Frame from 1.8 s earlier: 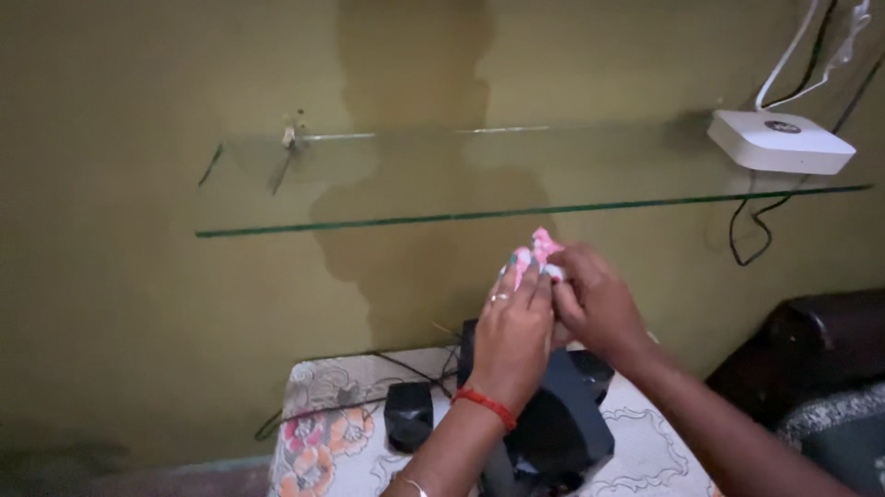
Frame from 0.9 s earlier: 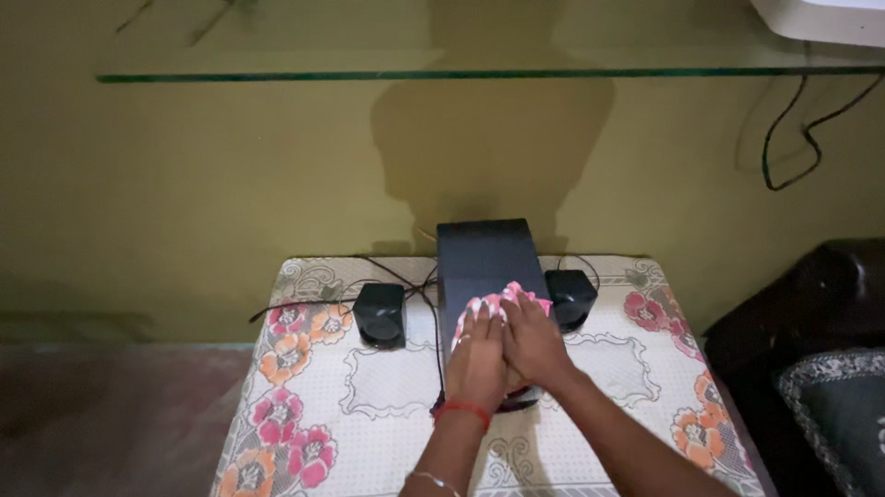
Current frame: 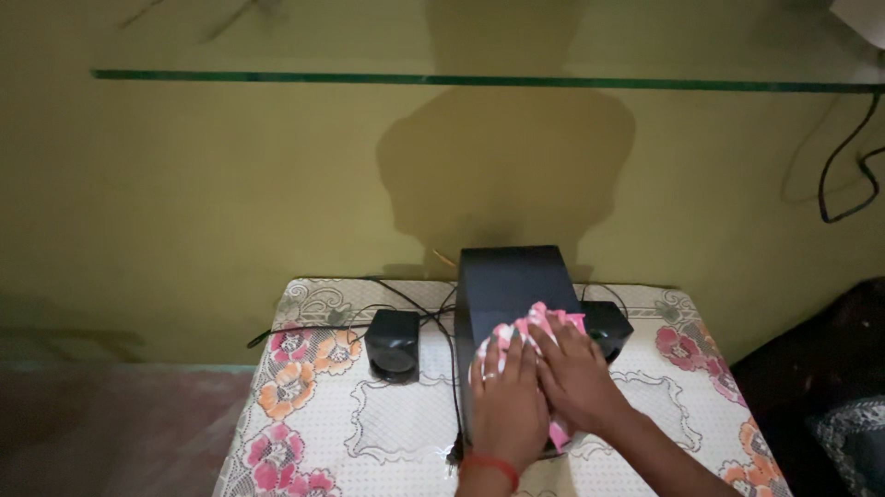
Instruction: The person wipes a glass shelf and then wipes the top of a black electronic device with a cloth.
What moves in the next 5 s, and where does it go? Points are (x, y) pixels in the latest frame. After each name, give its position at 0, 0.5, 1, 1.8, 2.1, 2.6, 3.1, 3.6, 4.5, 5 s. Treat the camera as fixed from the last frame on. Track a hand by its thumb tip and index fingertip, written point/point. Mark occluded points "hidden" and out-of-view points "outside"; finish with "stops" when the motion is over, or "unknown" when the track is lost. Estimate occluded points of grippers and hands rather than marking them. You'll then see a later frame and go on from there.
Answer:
pink and white patterned cloth: (531, 334) (490, 325) (506, 310) (502, 290) (499, 309) (504, 265) (474, 312) (475, 254) (470, 284) (464, 277)
left hand: (535, 386)/(527, 343) (509, 370)/(480, 319) (506, 372)/(494, 317) (498, 332)/(493, 291) (498, 366)/(492, 320) (501, 306)/(495, 276) (485, 357)/(457, 313) (474, 308)/(453, 286) (448, 350)/(444, 350) (454, 340)/(455, 345)
right hand: (541, 361)/(536, 323) (507, 351)/(489, 315) (517, 345)/(512, 312) (504, 318)/(503, 286) (506, 346)/(500, 306) (506, 290)/(501, 260) (462, 345)/(465, 298) (471, 257)/(476, 236) (467, 317)/(459, 298) (455, 311)/(452, 290)

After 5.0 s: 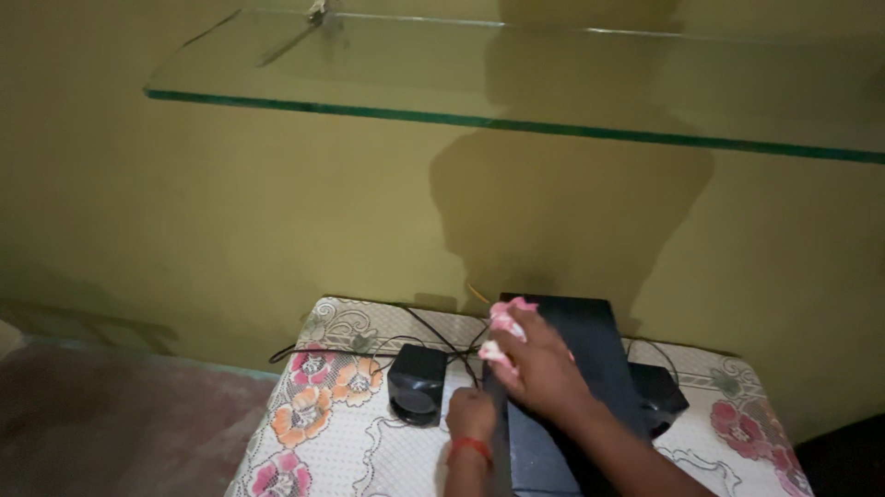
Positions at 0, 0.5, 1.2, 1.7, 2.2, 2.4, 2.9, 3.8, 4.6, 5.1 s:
pink and white patterned cloth: (507, 333) (493, 330) (497, 312) (539, 299) (525, 318) (528, 317) (551, 396) (557, 351) (562, 391) (565, 402)
left hand: (484, 390)/(483, 394) (499, 419)/(491, 412) (490, 374)/(487, 376) (533, 327)/(522, 300) (514, 365)/(508, 352) (521, 373)/(511, 355) (508, 379)/(521, 385) (524, 412)/(518, 395) (517, 409)/(514, 396) (513, 400)/(506, 391)
right hand: (493, 369)/(492, 345) (486, 361)/(481, 342) (495, 345)/(485, 323) (536, 324)/(530, 293) (524, 337)/(508, 315) (526, 339)/(517, 309) (563, 447)/(539, 407) (557, 385)/(538, 357) (579, 429)/(548, 392) (577, 442)/(551, 399)

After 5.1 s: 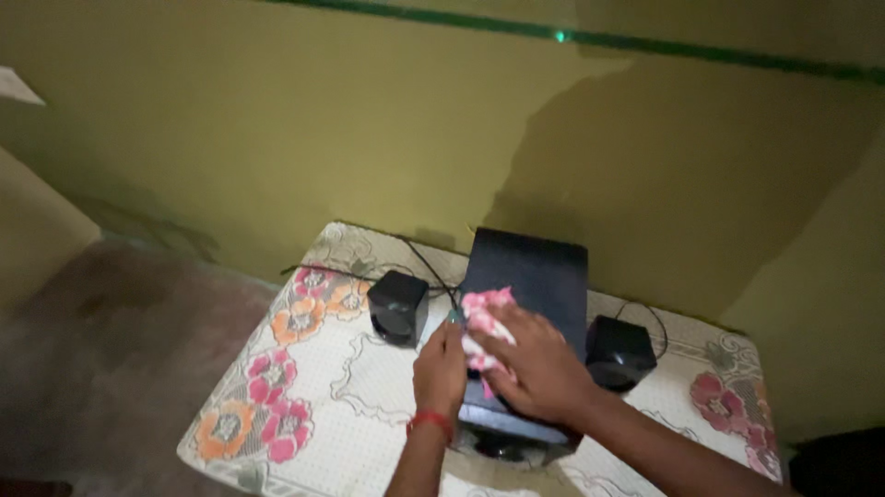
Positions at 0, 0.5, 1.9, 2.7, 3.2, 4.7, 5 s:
pink and white patterned cloth: (488, 326) (505, 254) (472, 250) (478, 249) (546, 247) (533, 337) (546, 286)
left hand: (454, 325)/(455, 319) (451, 330)/(449, 327) (446, 331)/(447, 330) (445, 332)/(447, 332) (445, 330)/(447, 332) (440, 327)/(444, 342) (447, 329)/(448, 341)
right hand: (492, 363)/(475, 322) (492, 282)/(490, 248) (464, 278)/(452, 253) (468, 277)/(458, 247) (525, 254)/(537, 229) (509, 356)/(538, 321) (519, 306)/(538, 276)

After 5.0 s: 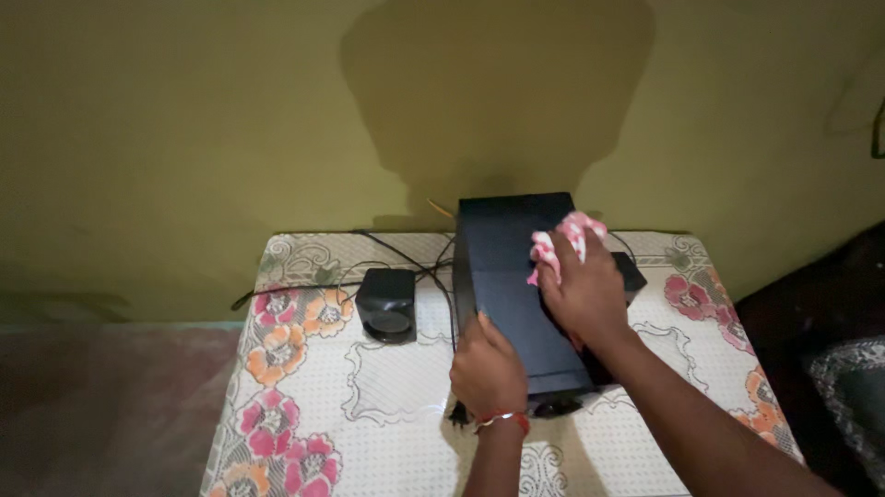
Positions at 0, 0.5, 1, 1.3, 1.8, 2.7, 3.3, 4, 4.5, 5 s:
pink and white patterned cloth: (566, 243) (534, 300) (552, 248) (528, 297) (511, 227) (487, 226) (502, 308) (515, 261) (537, 228) (532, 283)
left hand: (482, 314)/(481, 325) (486, 316)/(488, 329) (486, 319)/(472, 311) (487, 322)/(473, 305) (494, 322)/(477, 303) (490, 326)/(475, 305) (486, 311)/(473, 292) (524, 241)/(498, 214) (558, 232)/(525, 188) (557, 326)/(515, 276)
right hand: (545, 269)/(553, 236) (523, 343)/(516, 296) (529, 277)/(539, 237) (516, 330)/(516, 285) (499, 259)/(499, 220) (475, 254)/(472, 217) (500, 381)/(498, 316) (517, 284)/(514, 230) (591, 306)/(588, 273) (596, 304)/(596, 272)

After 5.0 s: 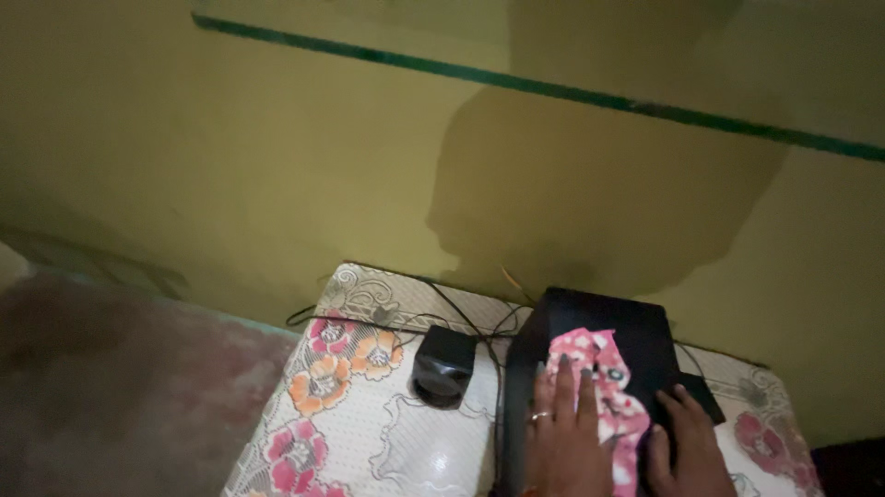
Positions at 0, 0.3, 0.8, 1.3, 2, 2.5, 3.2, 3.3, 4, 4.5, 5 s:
pink and white patterned cloth: (597, 387) (587, 325) (586, 386) (591, 336) (631, 421) (634, 348) (637, 358) (635, 352) (637, 382) (642, 380) (667, 368)
left hand: (617, 443)/(579, 373) (608, 353)/(576, 299) (598, 433)/(582, 369) (608, 365)/(588, 307) (627, 473)/(648, 419) (648, 380)/(644, 325) (648, 397)/(651, 351) (653, 389)/(650, 342) (645, 438)/(645, 384) (662, 440)/(647, 379) (678, 406)/(673, 360)
right hand: (661, 428)/(668, 392) (653, 432)/(661, 397) (642, 432)/(654, 397) (644, 431)/(654, 397) (671, 440)/(684, 412) (657, 429)/(674, 412) (654, 429)/(675, 415) (652, 427)/(676, 414) (663, 430)/(682, 417) (677, 439)/(694, 424) (697, 407)/(694, 373)

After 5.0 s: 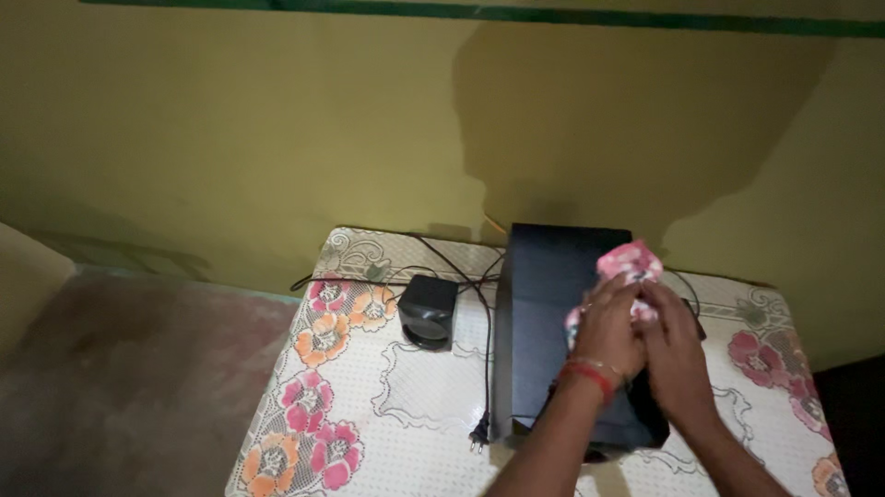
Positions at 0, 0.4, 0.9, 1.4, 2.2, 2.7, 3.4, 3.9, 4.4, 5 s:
pink and white patterned cloth: (622, 283) (601, 313) (567, 264) (630, 274) (618, 258) (573, 293) (525, 235) (508, 233) (505, 236) (510, 286)
left hand: (638, 318)/(632, 275) (557, 327)/(550, 285) (556, 331)/(518, 297) (546, 329)/(514, 297) (557, 332)/(519, 298) (564, 327)/(523, 290) (557, 327)/(525, 288) (554, 323)/(525, 290) (561, 320)/(516, 293) (575, 320)/(507, 289)
right hand: (645, 313)/(646, 284) (598, 330)/(606, 286) (572, 311)/(559, 269) (621, 272)/(632, 245) (602, 291)/(612, 251) (571, 337)/(572, 301) (541, 270)/(534, 238) (526, 264)/(513, 236) (516, 246)/(504, 242) (530, 318)/(518, 287)

